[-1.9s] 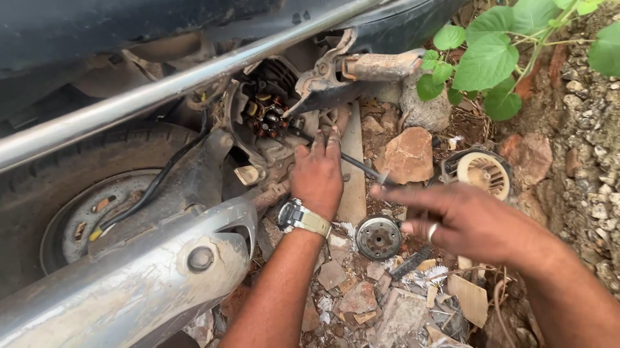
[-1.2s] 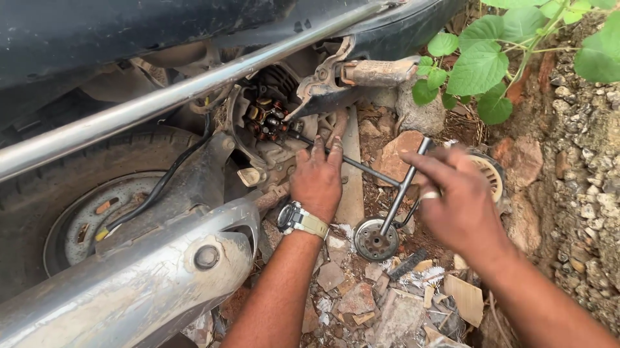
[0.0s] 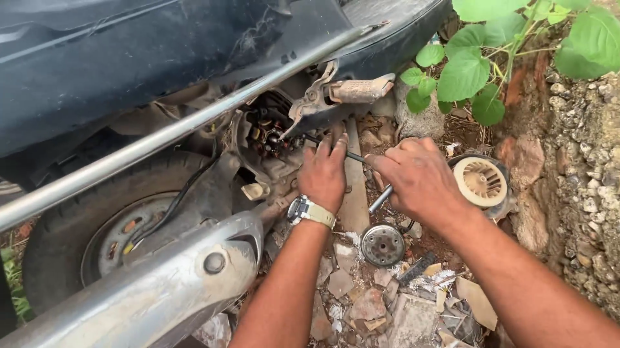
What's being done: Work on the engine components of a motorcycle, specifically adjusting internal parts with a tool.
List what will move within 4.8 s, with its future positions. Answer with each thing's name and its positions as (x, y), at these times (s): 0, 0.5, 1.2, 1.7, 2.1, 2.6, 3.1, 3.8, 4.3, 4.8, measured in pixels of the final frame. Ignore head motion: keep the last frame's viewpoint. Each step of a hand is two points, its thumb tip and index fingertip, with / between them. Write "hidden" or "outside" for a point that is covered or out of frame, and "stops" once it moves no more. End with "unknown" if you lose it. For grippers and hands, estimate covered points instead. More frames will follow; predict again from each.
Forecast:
metal T-handle socket wrench: (356, 158) (369, 157) (363, 154) (361, 155) (364, 154) (358, 158) (363, 166) (346, 171) (358, 160) (345, 159)
left hand: (335, 159)/(344, 139) (331, 154)/(335, 136) (340, 155)/(343, 141) (337, 153)/(339, 141) (333, 154)/(336, 136) (335, 158)/(341, 141) (339, 161)/(344, 145) (325, 164)/(328, 146) (350, 160)/(347, 148) (358, 169)/(360, 160)
right hand: (395, 183)/(372, 160) (392, 162)/(401, 130) (380, 226)/(377, 211) (400, 199)/(387, 169) (390, 218)/(370, 197) (382, 169)/(396, 157) (405, 184)/(397, 161) (407, 217)/(362, 182) (386, 183)/(392, 155) (392, 233)/(391, 215)

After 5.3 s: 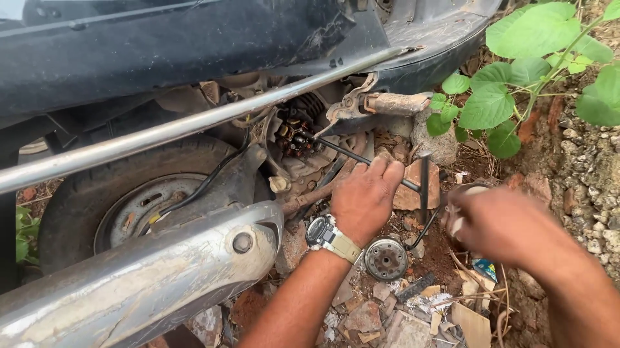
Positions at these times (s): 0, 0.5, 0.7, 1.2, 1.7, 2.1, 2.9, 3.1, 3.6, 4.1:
metal T-handle socket wrench: (399, 181) (401, 180) (401, 183) (395, 180) (400, 173) (401, 168) (399, 158) (401, 167) (393, 160) (392, 171)
left hand: (390, 181)/(395, 169) (392, 181)/(393, 164) (382, 178)/(387, 162) (382, 175)/(384, 164) (383, 170)/(382, 164) (327, 155)/(319, 161) (289, 133)/(308, 139) (343, 144)/(356, 145) (377, 139)/(389, 147) (367, 142)/(370, 141)
right hand: (442, 224)/(438, 189) (430, 237)/(412, 209) (450, 225)/(436, 198) (445, 223)/(431, 186) (434, 213)/(426, 177) (440, 189)/(445, 153) (443, 178)/(433, 155) (436, 181)/(470, 126) (422, 234)/(419, 204) (433, 232)/(407, 201)

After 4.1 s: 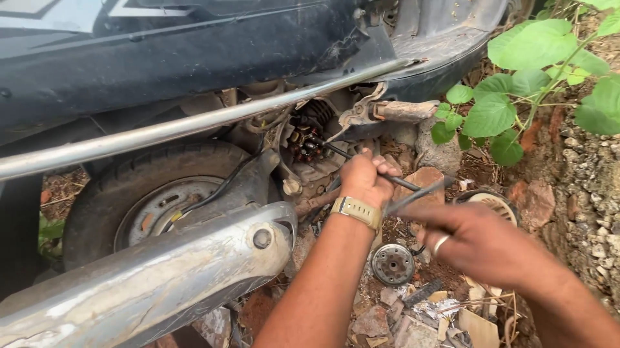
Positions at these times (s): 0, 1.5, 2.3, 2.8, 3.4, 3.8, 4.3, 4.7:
metal T-handle socket wrench: (391, 179) (383, 180) (388, 177) (391, 176) (382, 186) (387, 192) (387, 196) (382, 191)
left hand: (367, 152)/(370, 151) (358, 146)/(354, 149) (376, 151)/(374, 154) (375, 151)/(374, 154) (368, 159)/(365, 163) (366, 161)/(364, 166) (365, 164)/(364, 171) (361, 164)/(360, 170)
right hand: (431, 233)/(407, 205) (430, 212)/(431, 184) (436, 224)/(418, 200) (432, 184)/(426, 164) (427, 201)/(436, 197) (430, 227)/(433, 193) (423, 222)/(430, 194) (418, 214)/(430, 193)

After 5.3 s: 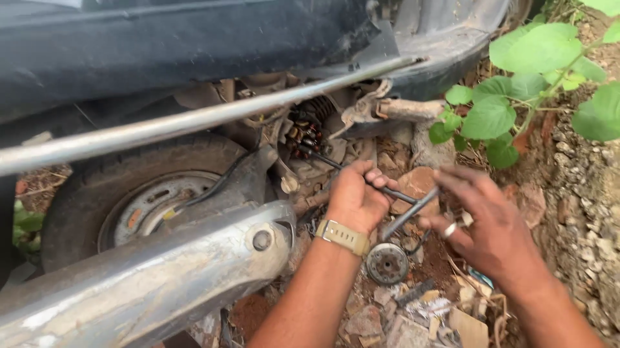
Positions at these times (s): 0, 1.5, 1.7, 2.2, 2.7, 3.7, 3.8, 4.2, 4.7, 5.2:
left hand: (372, 164)/(371, 161) (367, 163)/(361, 165) (367, 164)/(364, 167) (371, 172)/(382, 180) (378, 158)/(386, 165) (382, 177)/(389, 187) (380, 174)/(387, 186) (376, 177)/(392, 177) (371, 174)/(385, 181) (367, 173)/(384, 176)
right hand: (422, 228)/(428, 192) (431, 253)/(416, 226) (427, 236)/(419, 204) (452, 216)/(448, 193) (428, 255)/(416, 225) (445, 193)/(445, 194) (435, 207)/(452, 180) (446, 188)/(449, 194) (441, 217)/(441, 193) (437, 215)/(437, 213)

